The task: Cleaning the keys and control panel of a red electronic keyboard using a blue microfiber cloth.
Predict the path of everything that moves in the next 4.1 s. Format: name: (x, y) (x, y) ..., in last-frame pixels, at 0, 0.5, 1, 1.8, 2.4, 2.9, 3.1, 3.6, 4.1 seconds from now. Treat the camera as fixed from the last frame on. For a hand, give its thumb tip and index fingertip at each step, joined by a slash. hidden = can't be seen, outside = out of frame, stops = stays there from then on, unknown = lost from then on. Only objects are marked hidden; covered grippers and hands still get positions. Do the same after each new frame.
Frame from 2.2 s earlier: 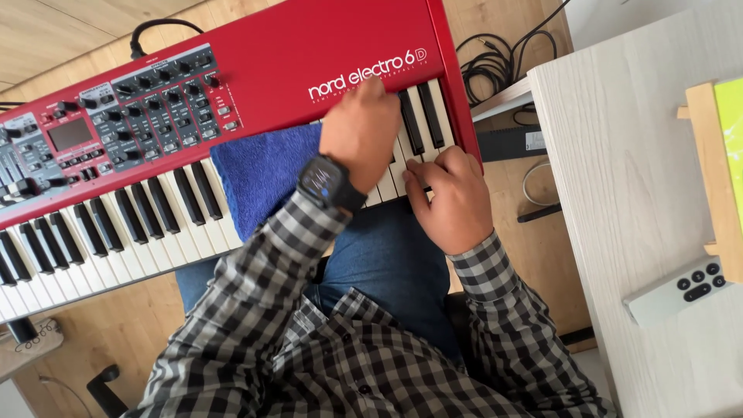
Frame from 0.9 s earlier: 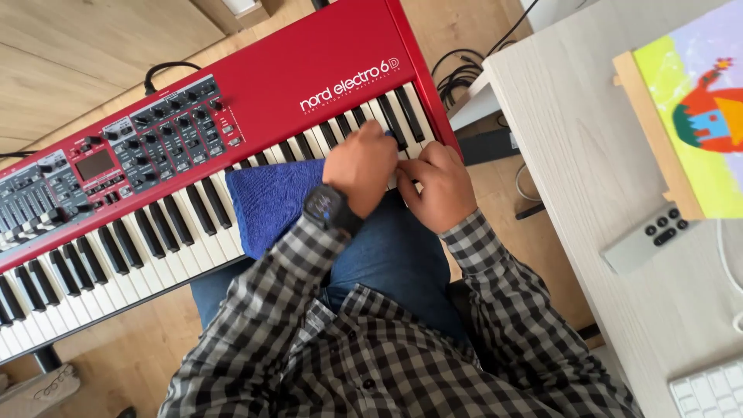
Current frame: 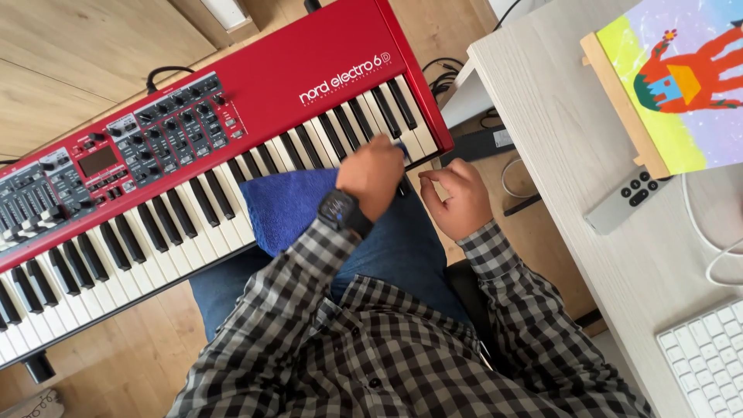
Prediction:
blue microfiber cloth: (288, 203) (287, 200) (293, 204) (286, 183) (315, 144) (327, 139) (327, 149) (292, 112) (294, 118)
left hand: (396, 152)/(396, 163) (387, 136)/(389, 160) (395, 150)/(398, 168) (368, 103)/(365, 110) (334, 48)/(329, 41) (366, 68)/(368, 67) (367, 80)/(368, 76) (369, 85)/(369, 85) (378, 93)/(377, 85)
right hand: (425, 178)/(422, 175) (423, 178)/(421, 175) (421, 177)/(420, 175) (423, 174)/(417, 170) (414, 145)/(411, 137) (390, 129)/(392, 114) (392, 123)/(393, 113) stops

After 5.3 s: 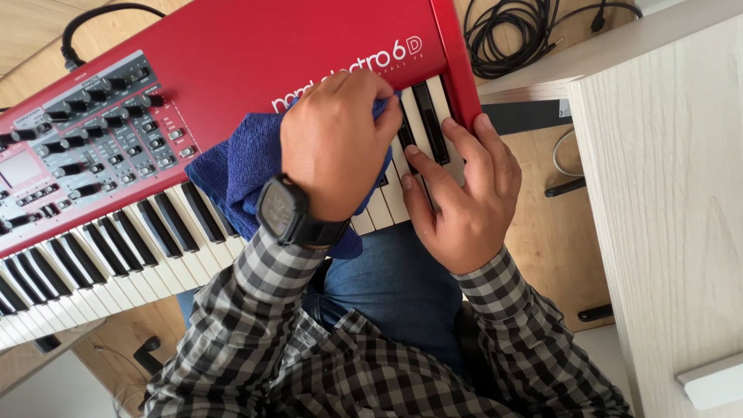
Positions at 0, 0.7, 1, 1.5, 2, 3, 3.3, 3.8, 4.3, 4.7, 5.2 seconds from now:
blue microfiber cloth: (253, 165) (250, 164) (250, 165) (250, 164) (249, 166) (253, 164) (254, 163) (252, 165) (263, 183) (264, 195) (259, 217)
left hand: (384, 98)/(381, 104) (383, 97)/(377, 105) (381, 99)/(377, 106) (379, 95)/(377, 106) (377, 100)/(372, 117) (381, 95)/(378, 110) (383, 96)/(379, 110) (383, 96)/(377, 111) (397, 127)/(387, 146) (409, 142)/(401, 162) (412, 153)/(402, 182)
right hand: (411, 169)/(410, 152) (410, 170)/(409, 152) (411, 169)/(410, 152) (410, 167)/(410, 152) (411, 168)/(410, 153) (411, 167)/(412, 152) (411, 167)/(412, 152) (410, 168)/(411, 152) (416, 181)/(431, 157) (425, 184)/(439, 159) (425, 196)/(448, 137)

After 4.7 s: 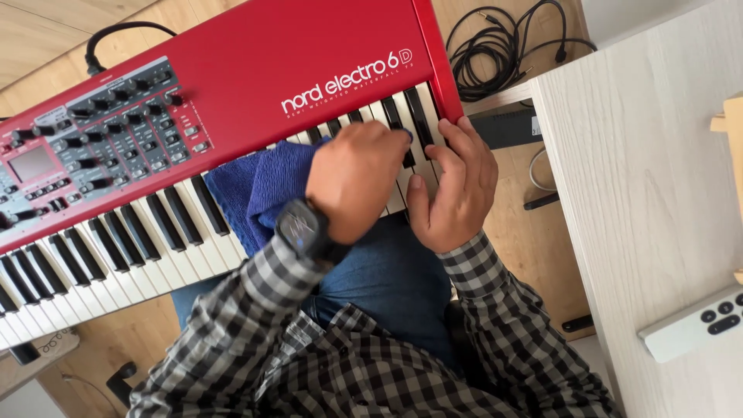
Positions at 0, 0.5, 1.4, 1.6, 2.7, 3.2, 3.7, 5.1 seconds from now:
blue microfiber cloth: (273, 183) (268, 203) (265, 217) (261, 215) (305, 246) (272, 194) (276, 198) (272, 190)
left hand: (402, 138)/(395, 156) (406, 145)/(397, 171) (403, 146)/(390, 164) (406, 145)/(393, 158) (353, 130)/(357, 122) (399, 111)/(398, 101) (397, 129)/(406, 110) (399, 99)/(388, 112)
right hand: (417, 172)/(429, 151) (417, 181)/(437, 128) (416, 179)/(431, 128) (417, 179)/(430, 128) (424, 210)/(429, 188) (419, 197)/(424, 180) stops

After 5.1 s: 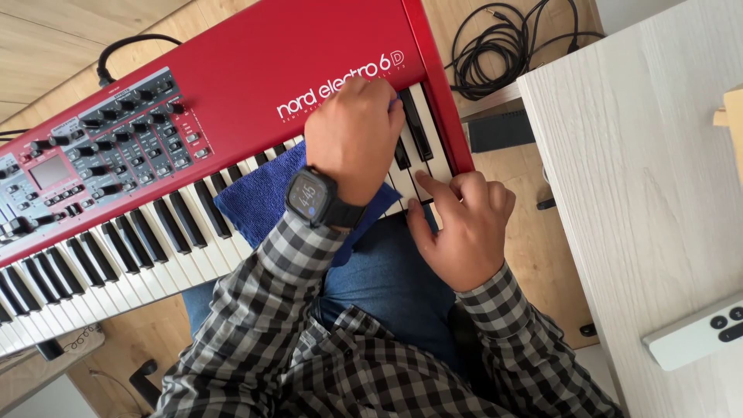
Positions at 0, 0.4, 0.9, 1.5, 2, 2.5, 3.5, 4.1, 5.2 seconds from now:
blue microfiber cloth: (267, 194) (268, 193) (267, 192) (267, 195) (265, 194) (268, 197) (278, 207) (281, 213) (283, 242)
left hand: (391, 101)/(381, 114) (391, 100)/(384, 116) (391, 97)/(385, 116) (395, 105)/(383, 106) (392, 101)/(383, 122) (401, 118)/(391, 124) (390, 130)/(394, 137) (405, 150)/(404, 164) (424, 180)/(407, 206)
right hand: (414, 198)/(418, 176) (413, 196)/(418, 175) (412, 197)/(417, 176) (412, 197)/(419, 176) (411, 197)/(418, 175) (412, 197)/(420, 178) (415, 202)/(418, 197) (393, 304)/(405, 315) (403, 277)/(415, 295)

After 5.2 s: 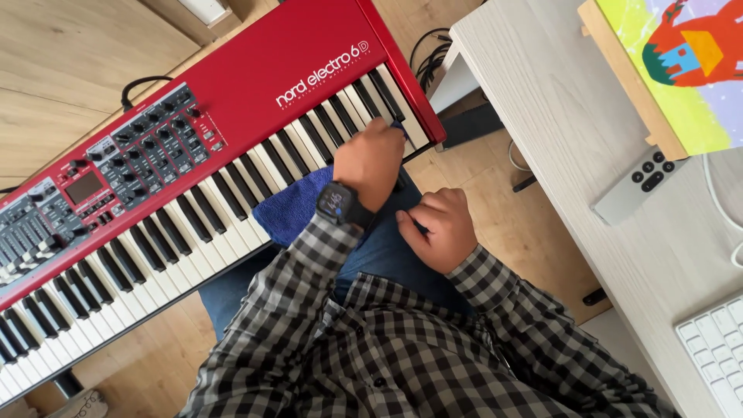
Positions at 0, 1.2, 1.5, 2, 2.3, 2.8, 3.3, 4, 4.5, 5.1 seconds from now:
blue microfiber cloth: (296, 203) (301, 204) (297, 210) (309, 150) (320, 160) (328, 165) (281, 133) (276, 134) (282, 128) (281, 138)
left hand: (402, 131)/(393, 157) (403, 138)/(395, 155) (403, 149)/(396, 155) (316, 34)/(324, 23) (348, 63)/(350, 52) (361, 66)/(363, 64) (364, 73)/(363, 78) (363, 71)/(361, 72) (374, 77)/(371, 75) (368, 73)/(362, 80)
right hand: (400, 211)/(413, 227) (400, 209)/(413, 222) (402, 209)/(414, 222) (409, 195)/(418, 213) (409, 130)/(408, 122) (396, 130)/(395, 104) stops

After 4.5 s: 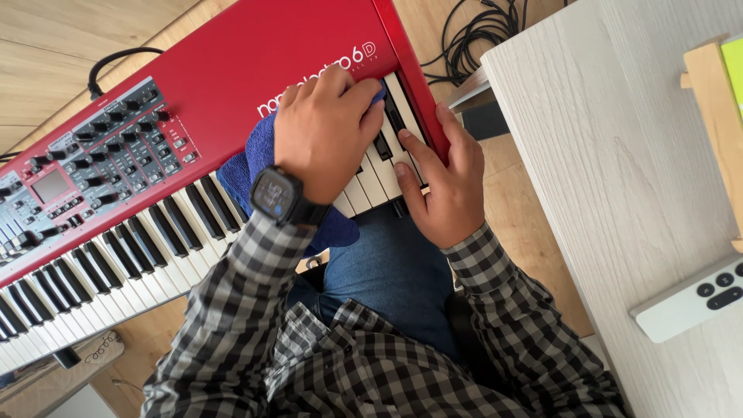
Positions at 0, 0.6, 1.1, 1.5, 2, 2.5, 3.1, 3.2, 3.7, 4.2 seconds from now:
left hand: (377, 97)/(374, 91) (372, 85)/(364, 94) (372, 82)/(366, 91) (370, 79)/(367, 92) (369, 79)/(363, 95) (366, 81)/(361, 98) (369, 81)/(363, 96) (364, 82)/(360, 103) (363, 82)/(358, 101) (370, 79)/(363, 97)

